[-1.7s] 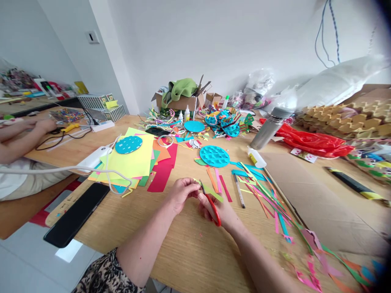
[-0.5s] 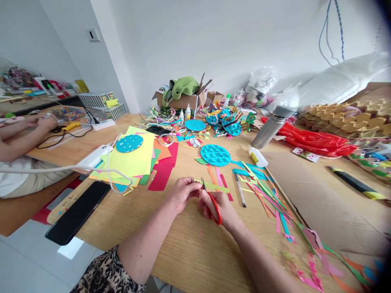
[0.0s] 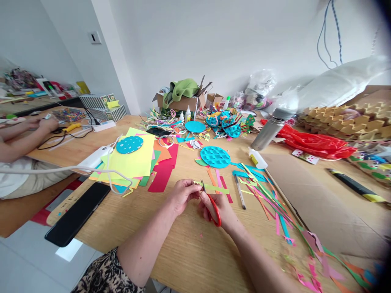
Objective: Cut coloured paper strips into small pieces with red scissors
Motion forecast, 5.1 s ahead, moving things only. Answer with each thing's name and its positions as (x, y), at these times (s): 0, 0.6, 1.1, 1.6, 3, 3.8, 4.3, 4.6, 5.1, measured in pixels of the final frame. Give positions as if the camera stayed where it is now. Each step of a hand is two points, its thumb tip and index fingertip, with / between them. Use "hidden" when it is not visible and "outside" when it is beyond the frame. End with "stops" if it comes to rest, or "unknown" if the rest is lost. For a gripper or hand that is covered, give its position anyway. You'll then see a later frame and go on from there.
light green paper strip: (214, 189) (211, 192) (211, 192) (211, 192) (211, 197) stops

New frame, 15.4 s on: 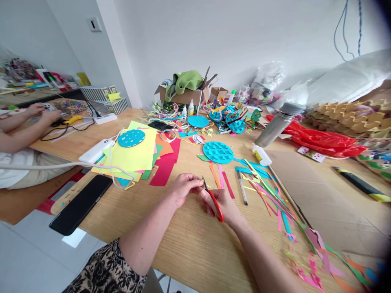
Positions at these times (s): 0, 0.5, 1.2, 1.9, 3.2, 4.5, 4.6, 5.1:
red scissors: (213, 200) (213, 200) (213, 200) (213, 200) (212, 199) (224, 191) stops
left hand: (204, 183)/(202, 184) (204, 183)/(203, 185) (203, 182)/(202, 184) (204, 182)/(202, 184) (202, 182)/(202, 183) (187, 182)/(187, 184) stops
right hand: (198, 192)/(206, 209) (198, 191)/(208, 209) (198, 192)/(206, 209) (199, 190)/(206, 210) (198, 192)/(206, 210) (211, 179)/(210, 195) (210, 180)/(210, 195) (215, 178)/(212, 193)

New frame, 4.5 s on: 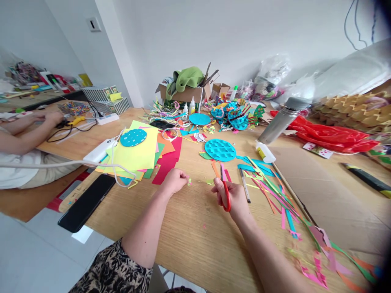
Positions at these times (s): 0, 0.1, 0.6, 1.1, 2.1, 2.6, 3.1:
red scissors: (225, 190) (226, 189) (227, 189) (230, 188) (250, 186) (208, 193) (213, 246)
light green paper strip: (208, 183) (208, 183) (208, 183) (208, 183) (192, 165) (185, 156) (182, 155)
left hand: (189, 181)/(189, 183) (190, 181)/(189, 181) (188, 181)/(187, 182) (187, 178)/(184, 183) (211, 189)/(214, 193) (187, 163)/(183, 162) (185, 163)/(182, 162)
right hand: (212, 177)/(212, 193) (212, 178)/(212, 193) (217, 176)/(214, 191) (219, 176)/(216, 190) (245, 173)/(233, 184) (209, 188)/(205, 186) (217, 244)/(210, 240)

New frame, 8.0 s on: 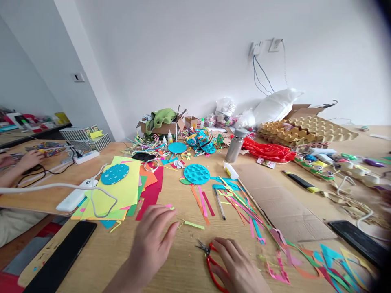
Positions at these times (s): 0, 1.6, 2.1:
left hand: (177, 224)/(178, 211) (190, 220)/(196, 222) (191, 221)/(196, 223)

